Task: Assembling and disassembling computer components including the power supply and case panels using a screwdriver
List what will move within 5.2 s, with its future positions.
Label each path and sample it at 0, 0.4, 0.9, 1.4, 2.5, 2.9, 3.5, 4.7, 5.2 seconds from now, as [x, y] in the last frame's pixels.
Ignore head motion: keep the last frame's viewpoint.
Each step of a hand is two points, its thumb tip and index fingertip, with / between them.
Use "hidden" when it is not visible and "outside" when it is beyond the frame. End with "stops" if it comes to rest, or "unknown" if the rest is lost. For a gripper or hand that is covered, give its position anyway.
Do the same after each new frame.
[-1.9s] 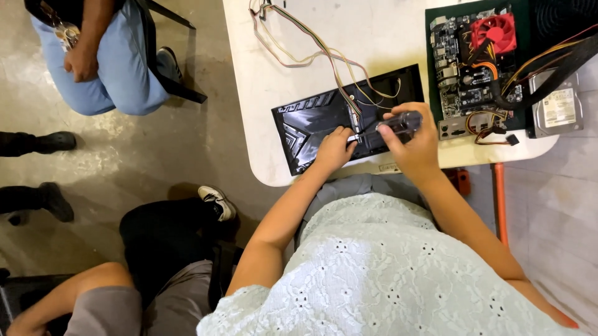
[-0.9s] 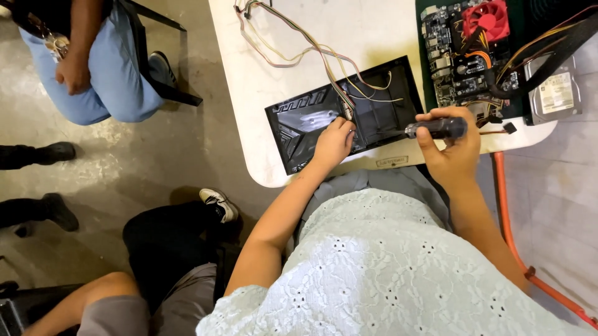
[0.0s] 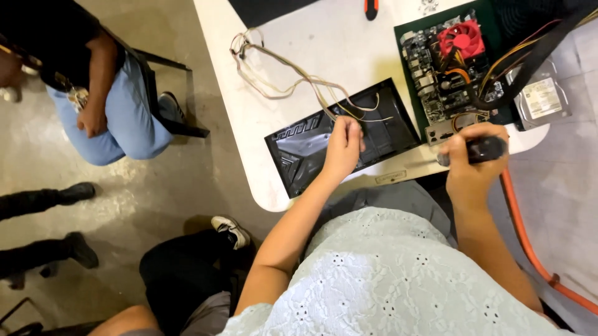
dark-handled screwdriver: [472, 152] [410, 154] [401, 159] [410, 155] [467, 148] [475, 150] [463, 141] [479, 147] [436, 152]
small clear plastic strip: hidden [377, 137] [377, 146] [387, 135] hidden hidden outside hidden hidden
left hand: [354, 126]/[358, 132] [366, 124]/[374, 121] [364, 132]/[371, 137] [366, 123]/[377, 134] [387, 23]/[387, 25] [398, 2]/[399, 3] [403, 12]/[412, 2] [335, 139]/[344, 136] [347, 142]/[347, 144]
right hand: [452, 137]/[465, 137] [381, 152]/[400, 138] [380, 160]/[385, 151] [391, 151]/[394, 147] [444, 145]/[449, 132] [457, 142]/[455, 138] [442, 136]/[447, 127] [496, 148]/[497, 134] [442, 157]/[445, 144]

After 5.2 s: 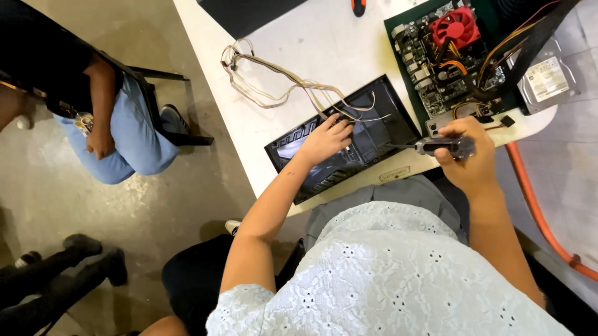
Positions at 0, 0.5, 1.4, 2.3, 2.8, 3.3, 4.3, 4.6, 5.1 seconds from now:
dark-handled screwdriver: [434, 146] [439, 145] [435, 143] [374, 135] [500, 131] [582, 165] [562, 161] [551, 184] [420, 104]
dark cable with port board: [295, 78] [291, 83] [284, 94] [414, 34] outside outside [579, 32] [576, 55] [576, 55]
right hand: [439, 151]/[443, 136] [446, 146]/[449, 134] [456, 139]/[454, 134] [415, 120]/[403, 128] [550, 85]/[540, 19] [590, 126]/[580, 124] [577, 113]/[576, 107] [553, 143]/[555, 142] [426, 112]/[445, 91]

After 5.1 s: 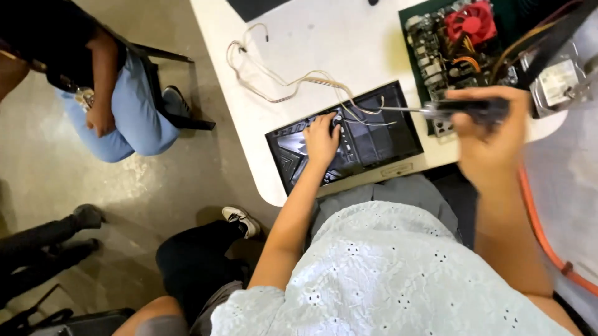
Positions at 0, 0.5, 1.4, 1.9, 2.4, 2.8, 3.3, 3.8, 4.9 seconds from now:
dark-handled screwdriver: [448, 110] [364, 112] [352, 103] [350, 98] [348, 97] [324, 114] [328, 124] [325, 122] [341, 113]
black case front panel: [346, 138] [340, 140] [343, 146] [342, 140] [343, 149] [334, 156] stops
left hand: [339, 127]/[336, 115] [340, 124]/[340, 116] [338, 121]/[341, 116] [337, 124]/[340, 115] [336, 133]/[340, 123] [314, 122]/[323, 95] [352, 132]/[322, 117] [350, 126]/[328, 106] [338, 122]/[344, 101]
right hand: [454, 119]/[475, 98] [368, 105]/[382, 95] [342, 111]/[351, 89] [330, 100]/[342, 94] [332, 112]/[341, 92] [317, 119]/[310, 106] [321, 140]/[320, 107] [332, 137]/[327, 112] [333, 130]/[329, 93]

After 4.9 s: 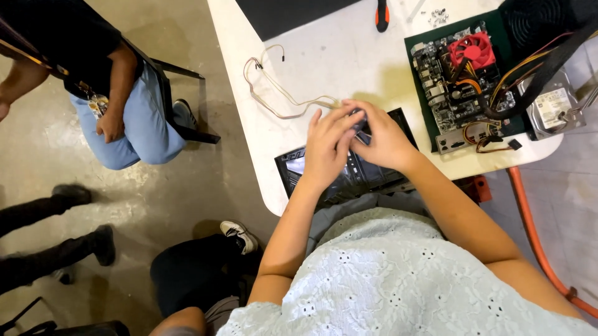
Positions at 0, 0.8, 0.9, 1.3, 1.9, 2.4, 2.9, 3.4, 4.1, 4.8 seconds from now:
dark-handled screwdriver: [356, 122] [358, 114] [362, 117] [371, 120] [482, 145] [491, 145] [515, 127] [486, 127] [499, 163] [419, 157]
left hand: [354, 130]/[361, 110] [343, 148]/[345, 141] [344, 149]/[347, 140] [346, 147]/[344, 141] [378, 76]/[375, 72] [421, 38]/[423, 33] [388, 89]/[391, 73] [368, 154]/[374, 131] [385, 126]/[389, 129] [384, 125]/[387, 128]
right hand: [346, 139]/[345, 103] [358, 125]/[358, 90] [359, 130]/[359, 95] [358, 129]/[366, 103] [499, 145]/[519, 134] [494, 151]/[508, 140] [534, 131]/[548, 127] [499, 133]/[522, 124] [506, 165]/[522, 157] [404, 142]/[414, 136]

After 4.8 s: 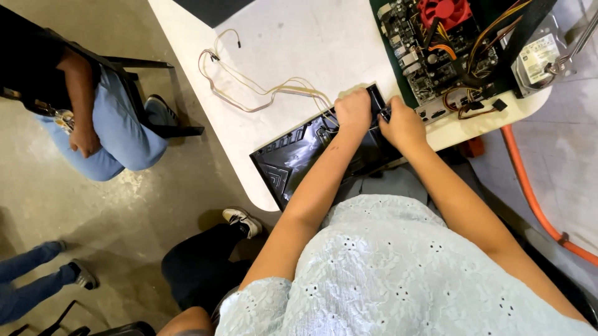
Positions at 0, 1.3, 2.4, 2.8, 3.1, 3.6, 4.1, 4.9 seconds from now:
dark-handled screwdriver: [397, 131] [402, 127] [411, 133] [411, 127] [410, 124] [407, 109] [391, 101] [384, 94]
thin yellow wire: [294, 78] [294, 78] [294, 78] [294, 78] [294, 78] [285, 90] [279, 90] [280, 90]
left hand: [360, 98]/[363, 101] [357, 101]/[358, 101] [358, 99]/[360, 103] [359, 97]/[360, 100] [370, 95]/[370, 98] [323, 113]/[324, 110] [311, 119]/[315, 113] [317, 122]/[320, 113]
right hand: [380, 116]/[391, 109] [378, 114]/[390, 110] [378, 116]/[390, 110] [379, 114]/[388, 110] [376, 114]/[388, 108] [386, 91]/[398, 77] [374, 81]/[382, 63] [372, 76]/[378, 55]

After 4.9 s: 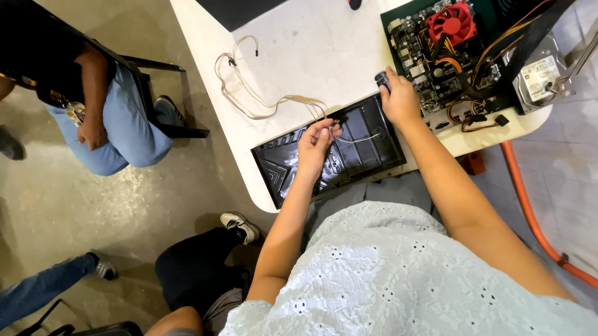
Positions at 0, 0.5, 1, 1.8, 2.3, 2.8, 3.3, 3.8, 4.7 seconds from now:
beige ribbon wire: [267, 116] [270, 113] [271, 115] [280, 108] [278, 111] [280, 112] [274, 117] [272, 121] [302, 52]
thin yellow wire: [292, 96] [295, 93] [295, 96] [295, 96] [295, 96] [304, 94] [312, 103] [318, 187] [304, 196]
left hand: [326, 128]/[329, 119] [335, 125]/[338, 118] [362, 117]/[361, 121] [316, 137]/[310, 127] [329, 141]/[325, 134] [335, 135]/[333, 133] [345, 136]/[348, 128] [357, 220]/[373, 205] [307, 222]/[310, 225]
right hand: [381, 88]/[388, 68] [397, 107]/[400, 88] [370, 124]/[368, 117] [366, 101]/[370, 107] [366, 108]/[373, 113] [373, 127]/[376, 122] [385, 130]/[367, 110] [363, 131]/[358, 115] [323, 78]/[319, 79]

